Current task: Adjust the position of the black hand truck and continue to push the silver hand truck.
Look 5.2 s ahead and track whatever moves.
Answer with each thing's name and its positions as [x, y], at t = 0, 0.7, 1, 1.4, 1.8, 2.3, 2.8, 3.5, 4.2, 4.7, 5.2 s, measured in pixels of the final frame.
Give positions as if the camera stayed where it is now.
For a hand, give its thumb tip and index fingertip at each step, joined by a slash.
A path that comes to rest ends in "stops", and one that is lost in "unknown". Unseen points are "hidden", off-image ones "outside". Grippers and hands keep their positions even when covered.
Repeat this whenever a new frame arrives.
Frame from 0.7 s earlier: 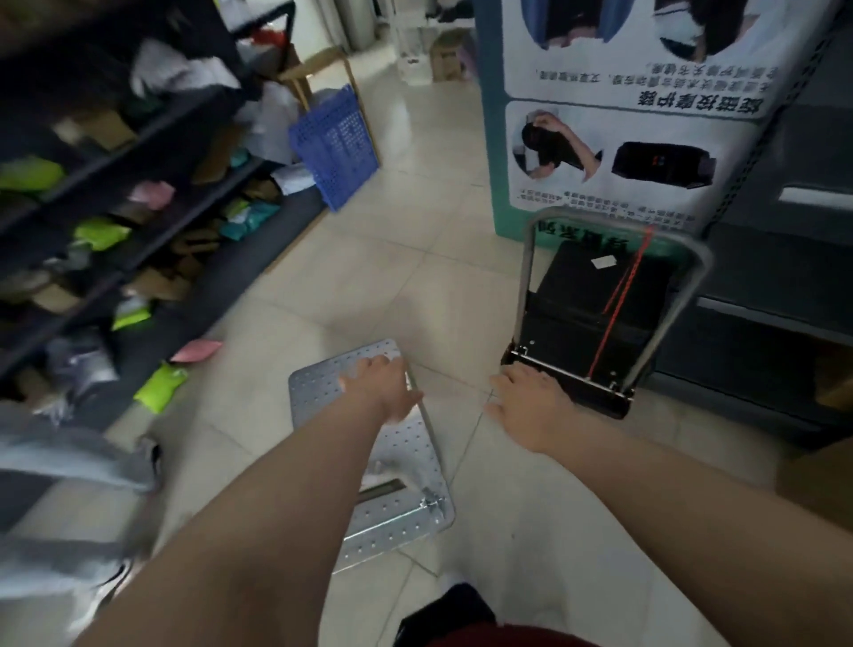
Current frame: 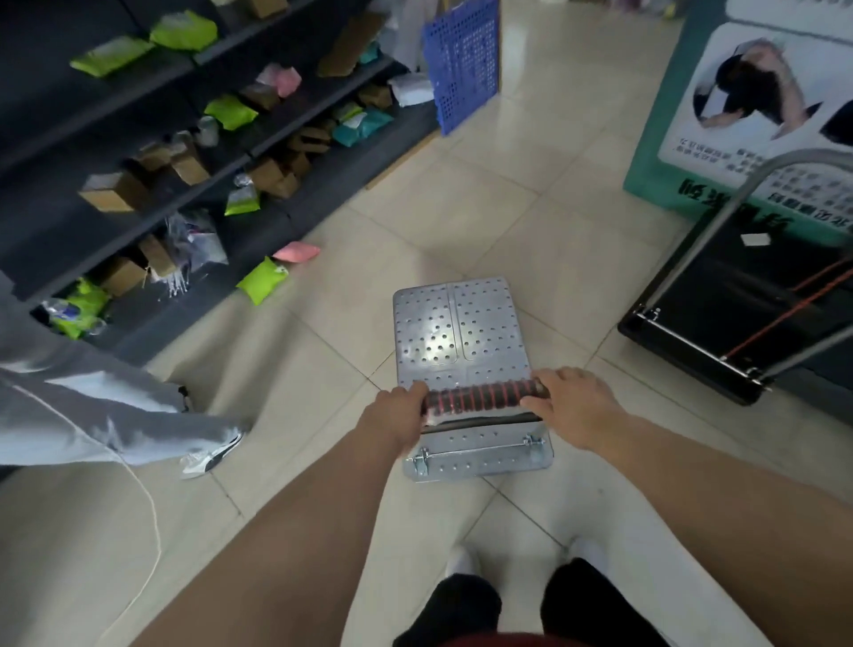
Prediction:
silver hand truck: [467, 379] [511, 356] [543, 348] [543, 344] [496, 330] [470, 291] [477, 242] [470, 178] [547, 130] [594, 95] [645, 90]
left hand: [417, 416]/[423, 400] [446, 393]/[466, 369] [475, 381]/[491, 359] [513, 366]/[504, 358] [462, 349]/[456, 338] [444, 289]/[444, 282] [446, 237]/[450, 231] [454, 163]/[456, 160] [530, 115]/[530, 114] [578, 89]/[577, 88] [617, 98]/[613, 98]
right hand: [525, 396]/[534, 378] [565, 378]/[575, 372] [591, 376]/[600, 371] [593, 378]/[593, 363] [533, 372]/[541, 362] [502, 312]/[513, 309] [496, 256]/[507, 261] [486, 185]/[497, 191] [564, 129]/[574, 137] [613, 103]/[623, 109] [663, 107]/[671, 115]

